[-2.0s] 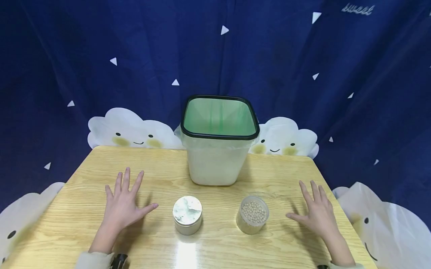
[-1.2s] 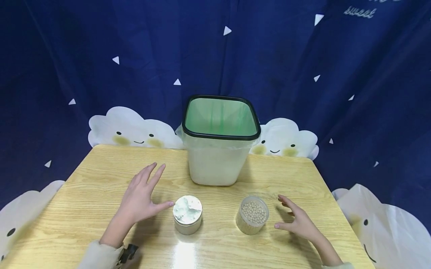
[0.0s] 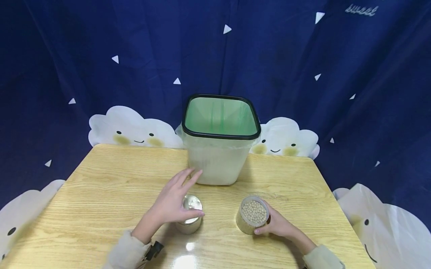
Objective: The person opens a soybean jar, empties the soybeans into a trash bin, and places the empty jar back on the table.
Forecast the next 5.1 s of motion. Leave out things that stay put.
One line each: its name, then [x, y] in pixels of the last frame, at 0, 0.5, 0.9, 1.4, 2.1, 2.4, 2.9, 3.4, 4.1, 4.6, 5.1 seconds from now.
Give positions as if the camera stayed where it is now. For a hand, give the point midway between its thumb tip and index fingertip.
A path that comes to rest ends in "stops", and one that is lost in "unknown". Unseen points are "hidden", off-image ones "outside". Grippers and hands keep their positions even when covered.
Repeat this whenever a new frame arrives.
clear plastic jar: [252, 216] [252, 217] [251, 216] [254, 214] [253, 219] [252, 210] [252, 215] [253, 216] [255, 215] [264, 211] [279, 213]
clear round plastic lid: [255, 211] [252, 210] [251, 208] [248, 210] [246, 214] [245, 206] [245, 213] [246, 214] [248, 213] [239, 198] [238, 206]
left hand: [205, 191] [222, 194] [238, 201] [252, 210] [252, 215] [252, 208] [250, 215] [252, 212] [254, 215] [247, 196] [246, 206]
right hand: [255, 213] [253, 212] [253, 211] [252, 212] [249, 215] [249, 211] [251, 214] [252, 215] [253, 214] [263, 212] [278, 211]

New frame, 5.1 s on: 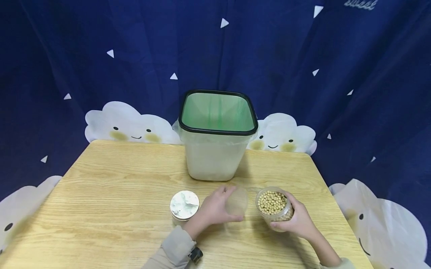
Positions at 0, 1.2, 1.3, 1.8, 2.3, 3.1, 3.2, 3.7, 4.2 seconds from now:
clear plastic jar: [275, 208] [280, 205] [280, 204] [281, 202] [282, 200] [283, 197] [283, 196] [289, 177] [294, 149]
clear round plastic lid: [235, 202] [229, 215] stops
left hand: [242, 202] [240, 196] [240, 192] [236, 175] [220, 145] [191, 112] [191, 112] [192, 118] [192, 118]
right hand: [275, 206] [281, 202] [281, 201] [282, 199] [283, 198] [284, 195] [285, 194] [290, 175] [293, 147]

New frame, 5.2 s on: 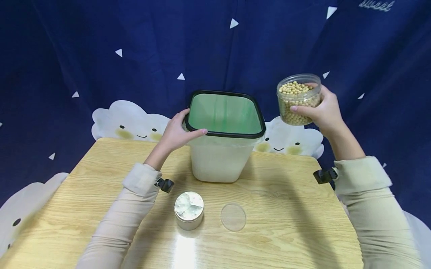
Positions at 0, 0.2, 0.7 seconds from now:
clear plastic jar: [299, 99] [293, 93] [273, 93]
right hand: [296, 99] [291, 90] [273, 91]

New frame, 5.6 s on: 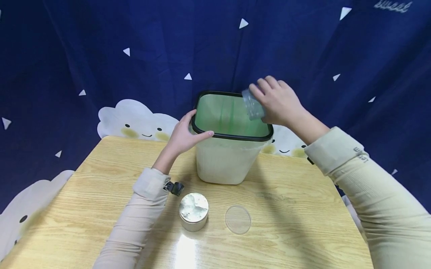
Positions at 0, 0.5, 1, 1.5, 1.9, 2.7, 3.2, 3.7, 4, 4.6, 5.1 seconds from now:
clear plastic jar: [255, 104] [258, 109] [266, 100] [271, 100] [282, 108] [293, 137] [291, 162] [289, 182] [285, 194] [279, 208] [282, 211]
right hand: [260, 101] [263, 107] [269, 100] [275, 100] [284, 109] [295, 139] [291, 163] [288, 183] [285, 192] [280, 203] [284, 208]

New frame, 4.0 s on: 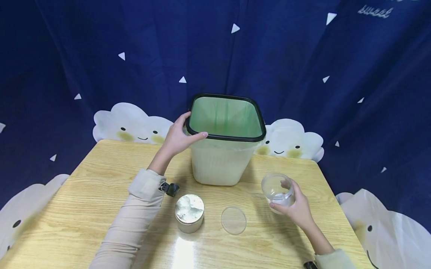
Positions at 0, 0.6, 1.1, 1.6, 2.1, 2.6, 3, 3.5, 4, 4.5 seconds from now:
clear plastic jar: [278, 193] [273, 206] [276, 210] stops
right hand: [279, 191] [274, 202] [278, 207] [280, 210] [288, 199] [271, 199] [251, 200] [225, 202] [210, 206] [201, 207]

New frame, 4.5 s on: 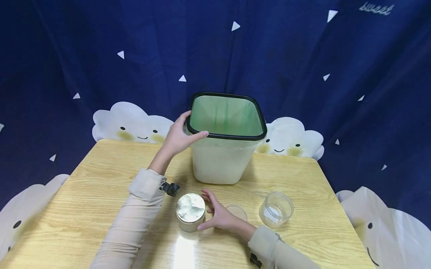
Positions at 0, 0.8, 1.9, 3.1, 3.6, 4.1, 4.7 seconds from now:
clear jar with silver top: [191, 216] [191, 215] [208, 203] [219, 202] [217, 205] [216, 206] [219, 212]
silver metal lid: [191, 208] [190, 207] [207, 193] [211, 202] [208, 205] stops
left hand: [200, 121] [201, 121] [189, 128] [216, 203] [214, 205] [213, 206] [216, 203]
right hand: [202, 207] [192, 211] [210, 197] [217, 202] [213, 206] stops

